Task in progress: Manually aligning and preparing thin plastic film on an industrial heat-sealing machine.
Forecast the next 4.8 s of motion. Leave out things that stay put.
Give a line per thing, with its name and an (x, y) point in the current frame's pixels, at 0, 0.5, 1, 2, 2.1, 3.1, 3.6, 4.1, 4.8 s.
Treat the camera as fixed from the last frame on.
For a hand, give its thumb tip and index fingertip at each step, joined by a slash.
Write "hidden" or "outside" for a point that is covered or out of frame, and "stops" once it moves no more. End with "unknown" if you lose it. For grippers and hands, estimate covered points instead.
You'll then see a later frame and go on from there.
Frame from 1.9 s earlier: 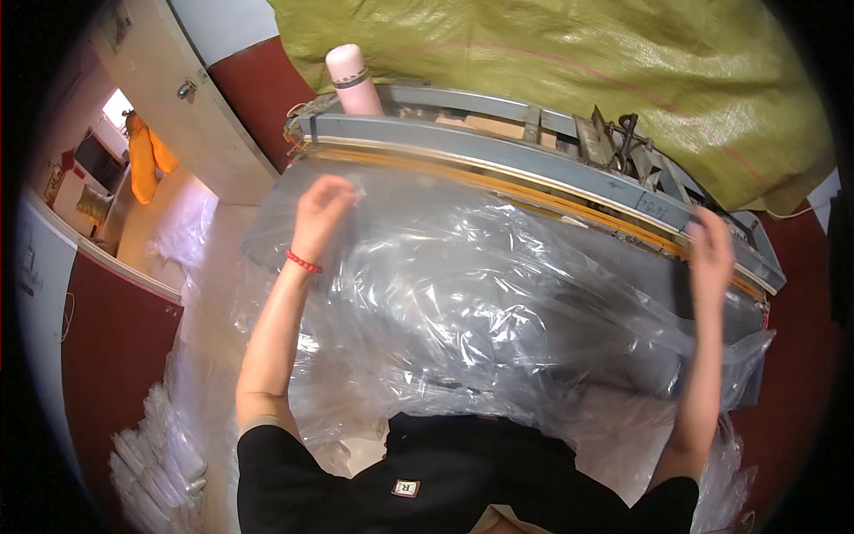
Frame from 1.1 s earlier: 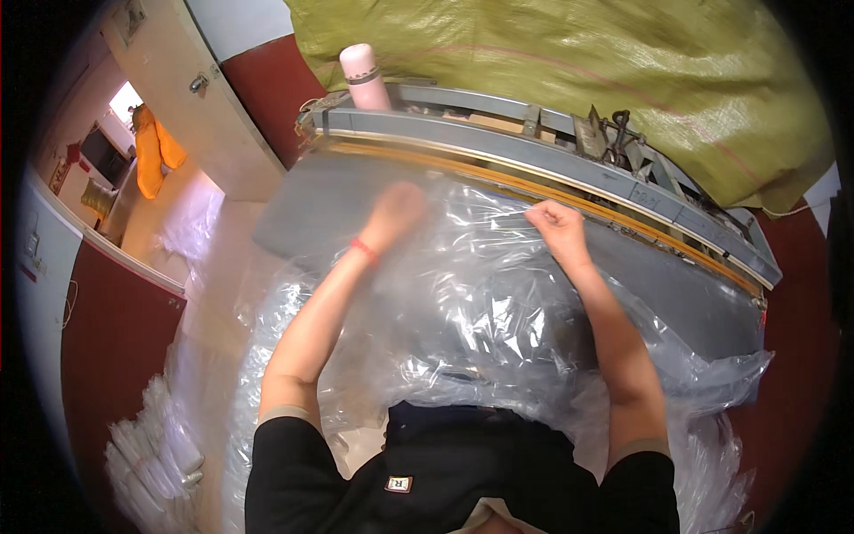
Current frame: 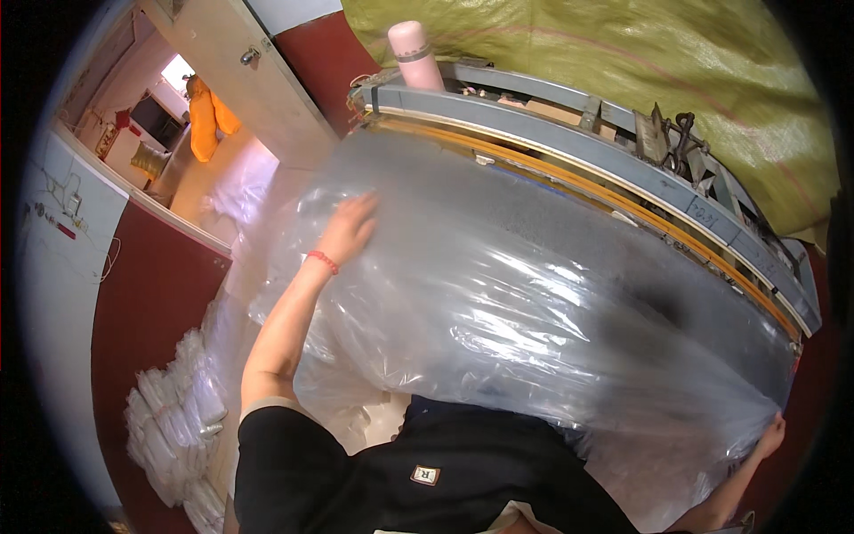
clear plastic film sheet: (494, 320) (494, 328) (525, 332) (611, 302) (614, 302) (530, 307) (512, 310) (529, 319) (554, 336)
left hand: (371, 223)/(377, 199) (388, 201)/(387, 188) (400, 176)/(400, 172) (367, 121)/(371, 131) (367, 120)/(372, 128) (428, 182)/(428, 186) (433, 223)/(432, 223) (381, 169)/(379, 165) (491, 259)/(495, 224)
right hand: (780, 412)/(780, 416) (785, 436)/(784, 432) (786, 443)/(783, 438) (796, 344)/(797, 347) (798, 347)/(799, 349) (661, 254)/(678, 221) (603, 260)/(609, 264) (766, 364)/(765, 373) (770, 393)/(768, 405)

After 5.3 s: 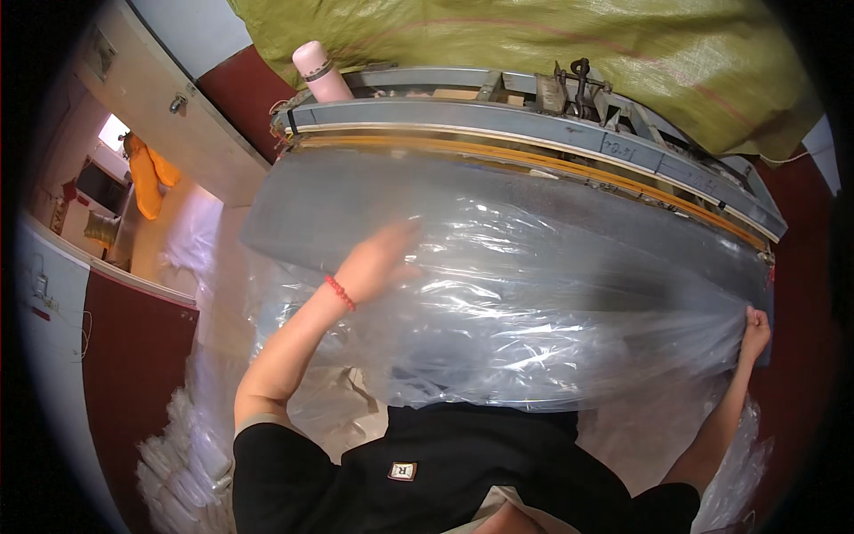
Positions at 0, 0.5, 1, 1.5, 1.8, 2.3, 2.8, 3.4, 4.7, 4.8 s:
clear plastic film sheet: (507, 307) (510, 313) (535, 284) (545, 271) (547, 275) (547, 303) (522, 328) (490, 314) (442, 304) (451, 307)
left hand: (421, 272)/(417, 234) (414, 192)/(405, 170) (364, 150)/(369, 154) (356, 140)/(349, 144) (336, 140)/(347, 143) (438, 176)/(441, 190) (491, 219)/(486, 220) (491, 234)/(490, 218) (200, 188)/(200, 182) (249, 197)/(246, 183)
right hand: (752, 308)/(753, 319) (777, 327)/(775, 328) (753, 262)/(753, 263) (737, 231)/(740, 236) (741, 234)/(744, 236) (776, 328)/(779, 333) (536, 229)/(531, 190) (509, 207)/(503, 209) (776, 317)/(777, 319) (775, 324)/(776, 327)

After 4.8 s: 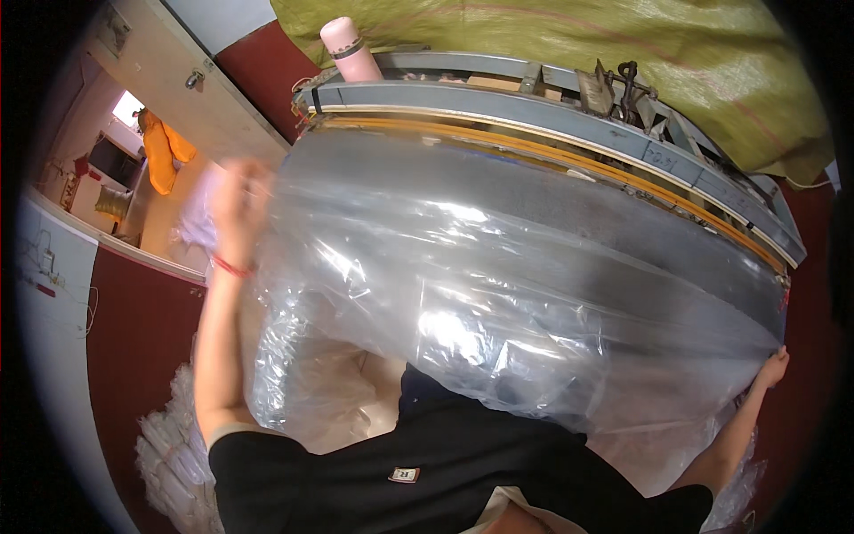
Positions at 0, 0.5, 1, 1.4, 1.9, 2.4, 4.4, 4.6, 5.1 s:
clear plastic film sheet: (474, 307) (490, 323) (491, 321) (496, 322) (579, 297) (595, 274) (517, 314) (511, 305) (504, 305)
left hand: (263, 182)/(260, 166) (367, 234)/(369, 208) (388, 229)/(384, 198) (399, 193)/(393, 172) (345, 146)/(350, 147) (340, 122)/(339, 129) (386, 246)/(396, 249) (326, 209)/(332, 209) (322, 244)/(320, 251)
right hand: (783, 345)/(783, 348) (784, 349)/(782, 352) (784, 352)/(782, 353) (794, 380)/(791, 373) (789, 311)/(785, 314) (770, 255)/(768, 263) (750, 330)/(751, 338) stops

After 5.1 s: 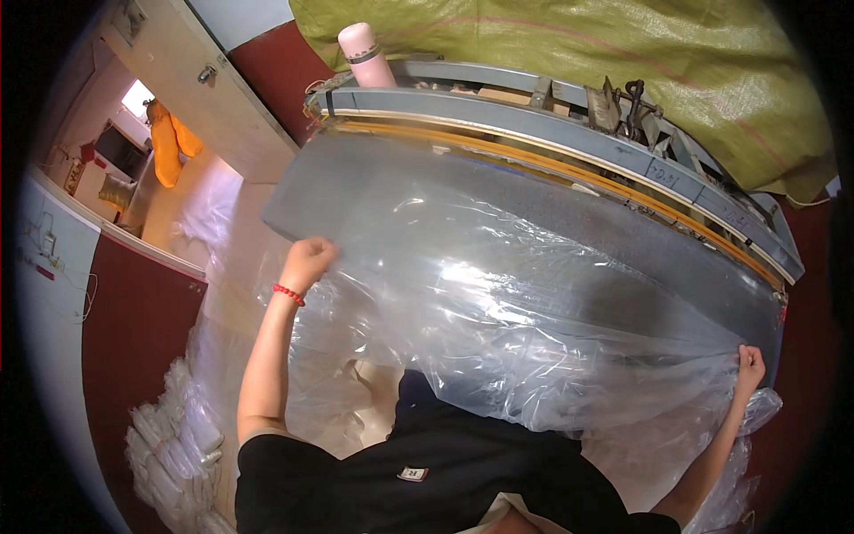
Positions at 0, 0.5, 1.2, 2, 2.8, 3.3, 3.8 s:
clear plastic film sheet: (507, 314) (516, 309) (546, 274) (545, 279) (499, 316) (494, 306) (483, 271)
left hand: (333, 245)/(330, 251) (392, 175)/(382, 175) (365, 131)/(368, 135) (362, 176)/(355, 175) (513, 257)/(510, 253) (425, 270)/(429, 257) (285, 155)/(280, 154)
right hand: (744, 348)/(745, 356) (745, 347)/(746, 354) (751, 264)/(751, 266) (756, 281)/(755, 282) (626, 264)/(636, 230) (594, 155)/(586, 160) (776, 310)/(775, 308)

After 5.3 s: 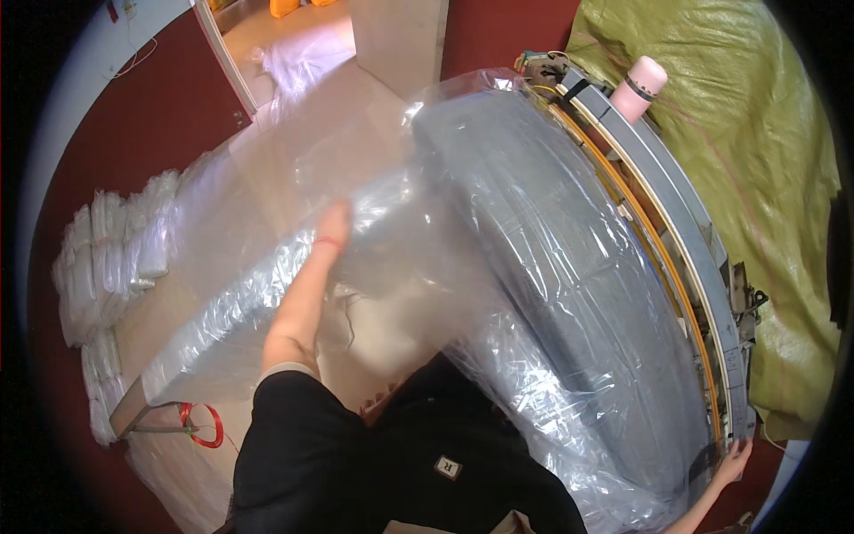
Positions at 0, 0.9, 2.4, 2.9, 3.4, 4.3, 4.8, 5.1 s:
clear plastic film sheet: (480, 254) (468, 276) (620, 418) (636, 452) (647, 475) (638, 461) (584, 381) (574, 370)
left hand: (343, 209)/(344, 206) (486, 351)/(488, 337) (508, 249)/(519, 233) (699, 395)/(700, 393) (704, 442)/(703, 437) (615, 321)/(614, 322) (583, 200)/(584, 199) (592, 197)/(591, 194)
right hand: (739, 442)/(747, 438) (449, 347)/(452, 304) (676, 447)/(682, 436) (646, 497)/(655, 490) (704, 446)/(714, 437) (677, 512)/(672, 518) (675, 516)/(670, 521) (674, 527)/(670, 530)

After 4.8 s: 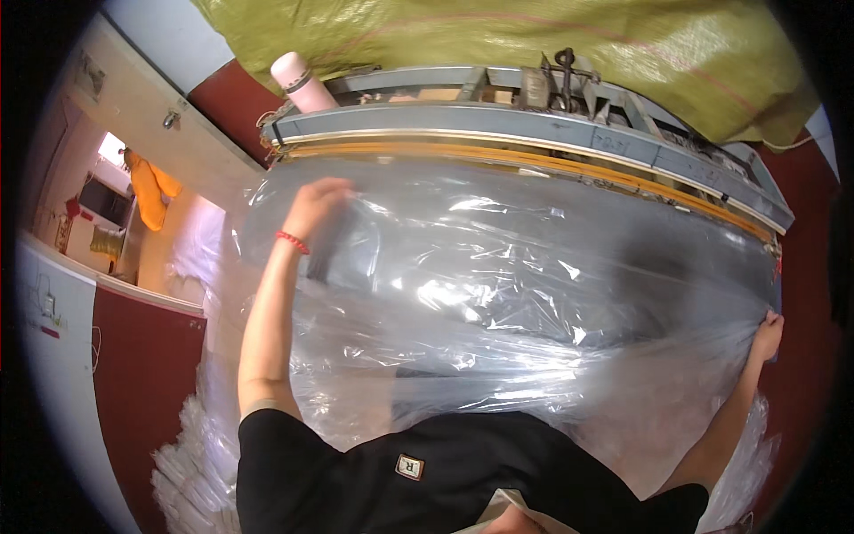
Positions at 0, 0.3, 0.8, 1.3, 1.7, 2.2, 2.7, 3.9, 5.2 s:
clear plastic film sheet: (494, 307) (490, 301) (497, 300) (549, 280) (546, 272) (499, 284) (458, 297) (498, 325) (504, 304)
left hand: (341, 194)/(348, 189) (367, 173)/(366, 171) (386, 176)/(381, 172) (318, 144)/(322, 150) (311, 148)/(317, 153) (303, 158)/(299, 156) (311, 215)/(303, 207) (352, 325)/(348, 287) (389, 183)/(381, 183)
right hand: (773, 310)/(773, 318) (783, 319)/(783, 323) (796, 345)/(796, 343) (762, 233)/(760, 238) (767, 241)/(769, 244) (726, 176)/(741, 170) (655, 262)/(653, 259) (771, 309)/(773, 313) (769, 312)/(768, 316)

